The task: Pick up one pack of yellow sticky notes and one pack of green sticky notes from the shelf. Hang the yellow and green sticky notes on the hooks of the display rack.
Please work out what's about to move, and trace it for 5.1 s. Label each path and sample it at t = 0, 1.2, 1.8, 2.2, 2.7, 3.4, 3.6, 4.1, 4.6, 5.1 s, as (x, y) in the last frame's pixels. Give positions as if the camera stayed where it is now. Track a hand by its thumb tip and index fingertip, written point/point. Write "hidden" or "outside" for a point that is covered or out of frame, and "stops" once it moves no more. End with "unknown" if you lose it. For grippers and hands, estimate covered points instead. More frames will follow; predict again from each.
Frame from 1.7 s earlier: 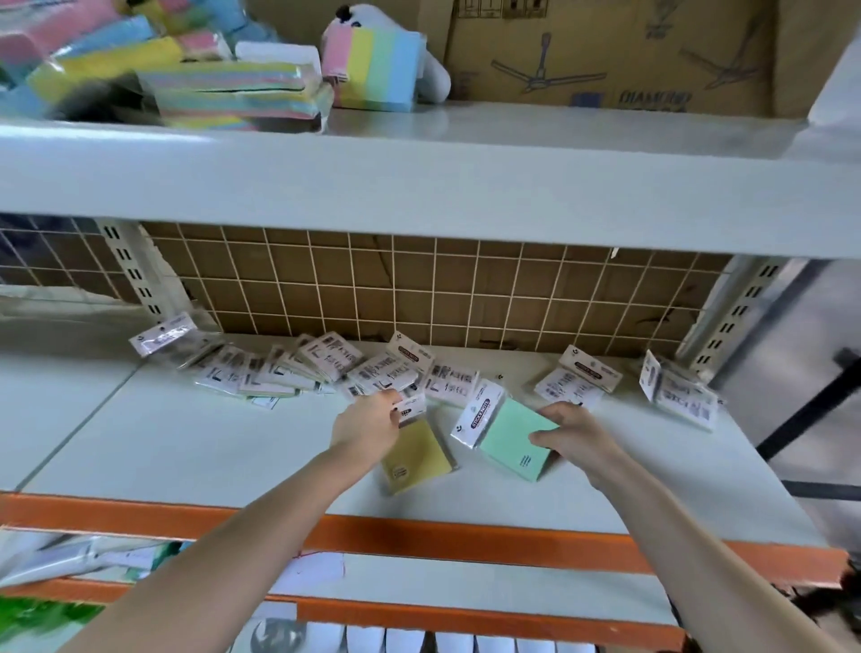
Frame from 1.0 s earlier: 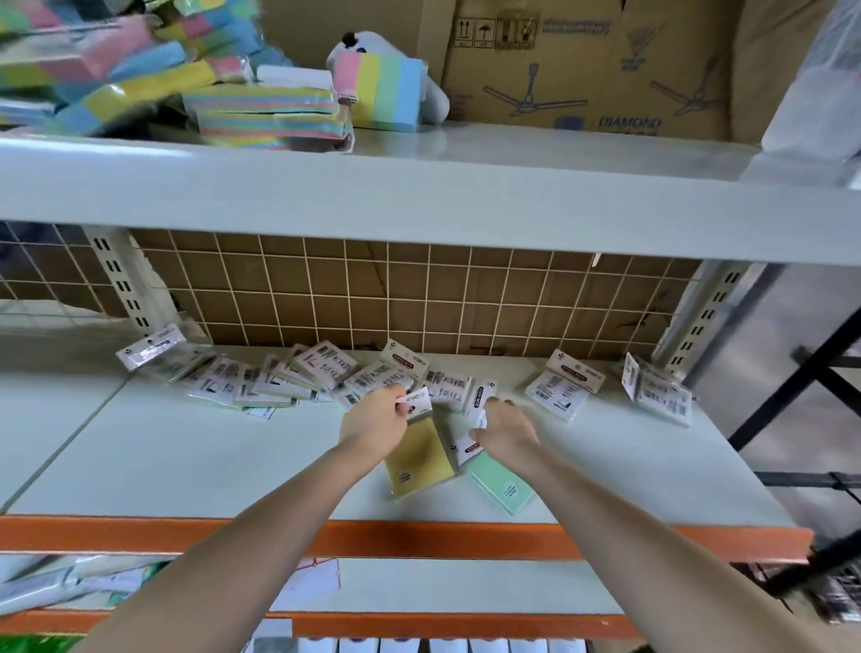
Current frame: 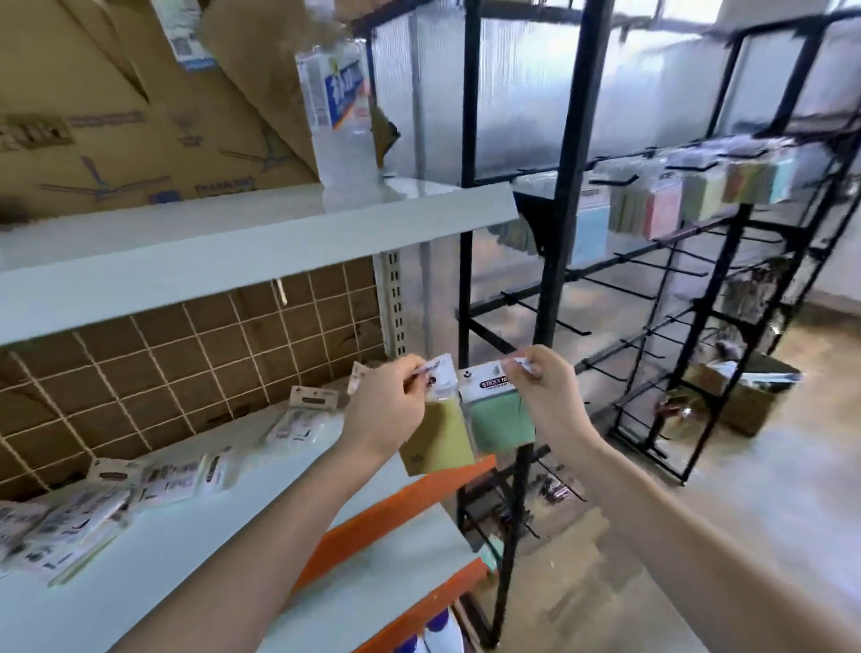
yellow sticky note pack: (435, 424) (735, 272) (752, 228) (767, 202) (755, 184) (748, 189) (743, 187) (717, 191) (708, 196) (702, 191)
green sticky note pack: (496, 409) (796, 249) (815, 221) (860, 189) (839, 170) (822, 171) (818, 172) (787, 184) (764, 187) (850, 156)
left hand: (422, 374)/(432, 384) (738, 236)/(748, 238) (768, 199)/(771, 196) (780, 169)/(791, 166) (766, 146)/(776, 142) (760, 147)/(768, 145) (758, 145)/(765, 144) (731, 150)/(728, 153) (714, 150)/(708, 150) (850, 116)/(831, 112)
right hand: (504, 361)/(508, 372) (781, 218)/(784, 220) (787, 191)/(787, 191) (789, 167)/(785, 170) (772, 146)/(771, 156) (756, 148)/(766, 161) (753, 147)/(764, 159) (731, 153)/(732, 166) (721, 149)/(723, 151) (810, 121)/(801, 125)

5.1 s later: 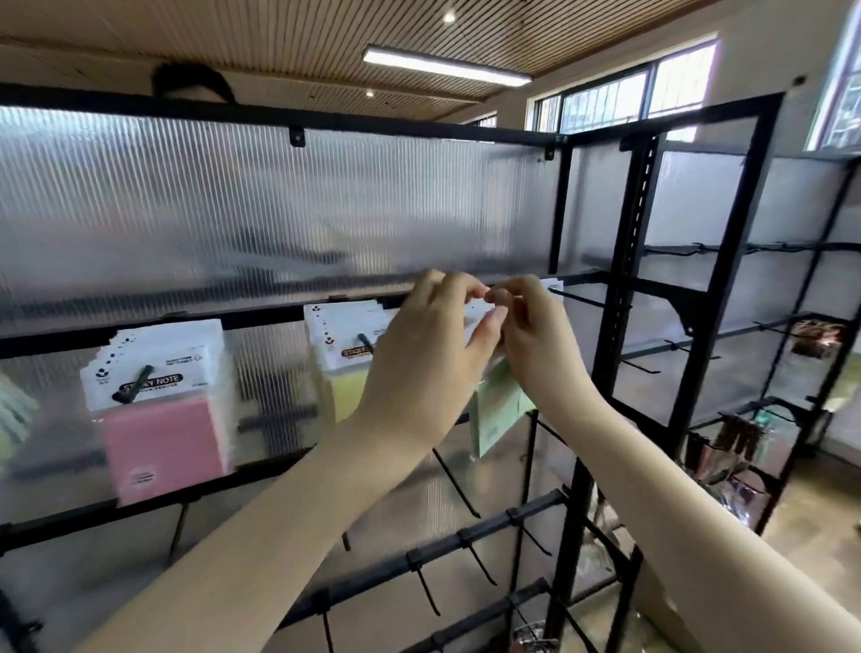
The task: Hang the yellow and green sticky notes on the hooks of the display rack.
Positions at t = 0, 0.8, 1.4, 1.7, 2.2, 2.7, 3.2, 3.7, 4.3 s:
green sticky note pack: (498, 397) (648, 352) (639, 345) (636, 342) (622, 345) (560, 324) (556, 322) stops
left hand: (500, 306)/(482, 290) (620, 305)/(629, 302) (618, 297)/(621, 301) (618, 299)/(622, 304) (598, 301)/(606, 310) (544, 286)/(542, 291) (526, 317)/(520, 307) (566, 380)/(566, 371) outside
right hand: (498, 295)/(489, 299) (639, 300)/(648, 299) (624, 298)/(621, 299) (622, 298)/(623, 301) (606, 301)/(613, 302) (565, 295)/(567, 289) (571, 305)/(579, 300) (579, 394)/(581, 404) (425, 619)/(431, 640)

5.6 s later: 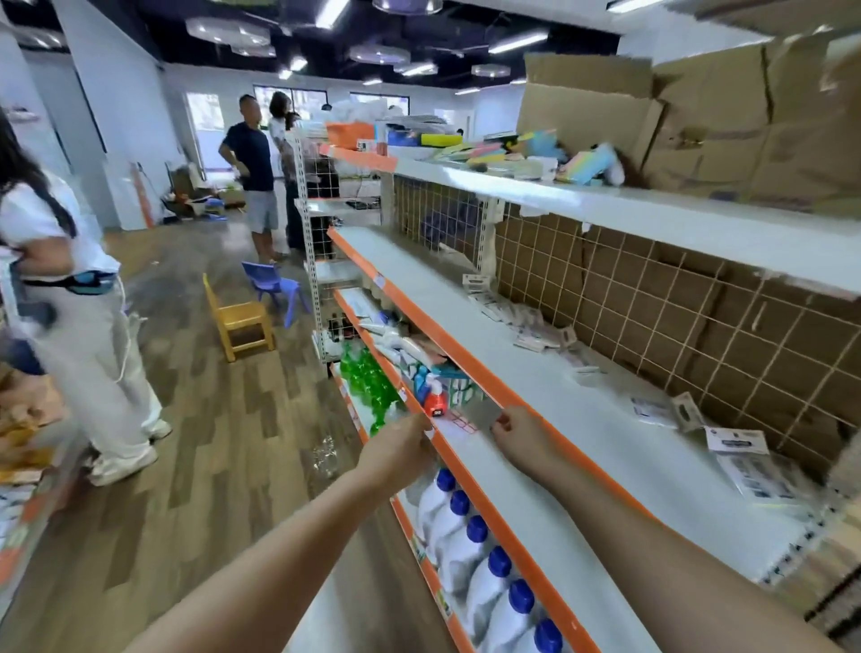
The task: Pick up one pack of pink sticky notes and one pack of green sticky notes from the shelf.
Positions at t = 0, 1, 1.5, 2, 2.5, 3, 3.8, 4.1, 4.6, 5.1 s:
pink sticky note pack: (476, 287) (476, 287) (476, 287) (485, 290) (505, 319) (510, 340) (481, 321) (479, 337) (478, 347) (483, 352)
green sticky note pack: hidden hidden hidden (504, 310) (526, 340) (534, 360) (519, 320) (513, 333) (494, 347) (492, 350)
left hand: (419, 436)/(430, 422) (453, 308)/(461, 305) (465, 290)/(469, 288) (488, 297)/(495, 295) (506, 329)/(517, 325) (511, 346)/(517, 336) (473, 318)/(474, 303) (465, 323)/(466, 316) (489, 327)/(491, 317) (484, 325)/(493, 316)
right hand: (501, 427)/(504, 438) (499, 310)/(499, 312) (487, 295)/(504, 300) (489, 303)/(506, 302) (512, 336)/(524, 330) (528, 349)/(539, 350) (530, 314)/(529, 319) (515, 338)/(526, 336) (482, 331)/(509, 328) (497, 326)/(507, 330)

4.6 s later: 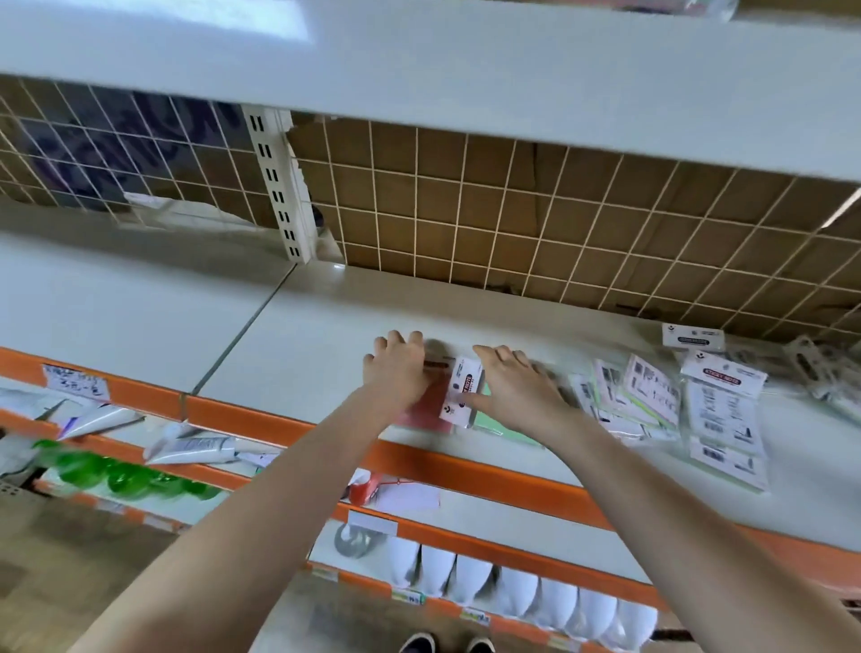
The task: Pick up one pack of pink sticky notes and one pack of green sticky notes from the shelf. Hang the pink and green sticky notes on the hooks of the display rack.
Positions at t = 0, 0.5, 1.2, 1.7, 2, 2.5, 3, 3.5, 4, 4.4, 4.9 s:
pink sticky note pack: (426, 400) (429, 397) (459, 407) (495, 389) (663, 368) outside hidden hidden hidden hidden outside
green sticky note pack: (491, 408) (491, 417) (541, 409) (577, 413) (781, 435) outside hidden hidden hidden hidden hidden
left hand: (439, 367)/(416, 339) (412, 359)/(405, 328) (472, 380)/(440, 357) (509, 362)/(496, 355) (675, 330)/(674, 333) outside unknown
right hand: (453, 391)/(474, 349) (468, 366)/(484, 361) (557, 356)/(570, 349) (605, 365)/(612, 357) (832, 387)/(830, 396) outside unknown

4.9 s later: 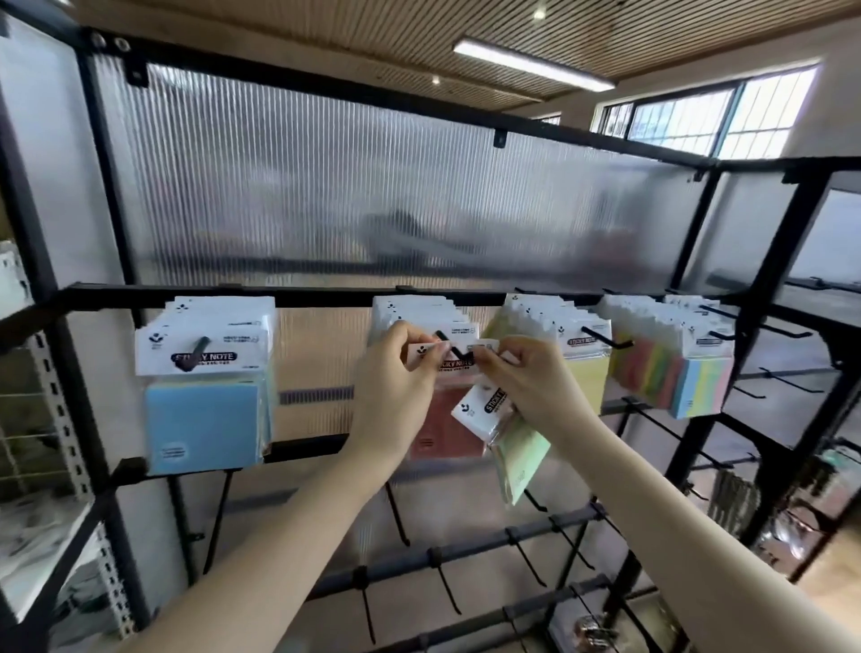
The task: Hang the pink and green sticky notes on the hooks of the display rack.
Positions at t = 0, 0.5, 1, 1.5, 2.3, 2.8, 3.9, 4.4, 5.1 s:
green sticky note pack: (510, 442) (483, 412) (683, 446) outside (806, 365) (732, 322) (744, 344) hidden hidden
left hand: (449, 339)/(438, 348) (427, 330)/(407, 308) (674, 335)/(672, 321) outside (770, 325)/(776, 324) (708, 338)/(702, 308) (723, 468)/(711, 456) outside unknown
right hand: (471, 345)/(487, 376) (466, 338)/(482, 332) (630, 364)/(632, 366) outside (776, 326)/(786, 331) (704, 309)/(715, 311) (714, 441)/(716, 460) outside outside

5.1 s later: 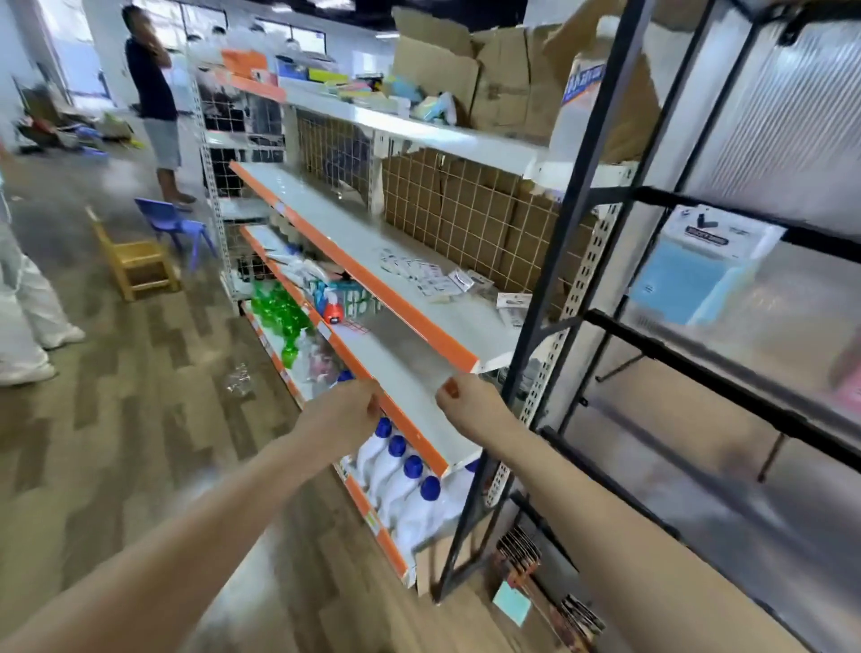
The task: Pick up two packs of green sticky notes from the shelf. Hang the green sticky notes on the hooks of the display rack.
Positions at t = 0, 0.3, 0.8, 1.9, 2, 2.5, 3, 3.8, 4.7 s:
green sticky note pack: hidden hidden hidden (456, 278) (460, 283) (445, 313) (445, 307) (465, 314) outside
green sticky note pack: hidden hidden hidden (439, 292) (441, 292) (433, 288) (432, 301) (447, 292) (613, 524)
left hand: (367, 399)/(382, 397) (365, 324)/(372, 324) (385, 286)/(391, 288) (435, 304)/(431, 290) (436, 306)/(433, 286) (434, 275)/(432, 279) (442, 287)/(442, 290) (457, 267)/(454, 278) (673, 489)/(652, 493)
right hand: (446, 393)/(457, 410) (423, 326)/(428, 340) (426, 293)/(432, 293) (453, 285)/(460, 272) (462, 285)/(467, 276) (460, 298)/(459, 306) (461, 297)/(458, 298) (486, 294)/(480, 299) outside

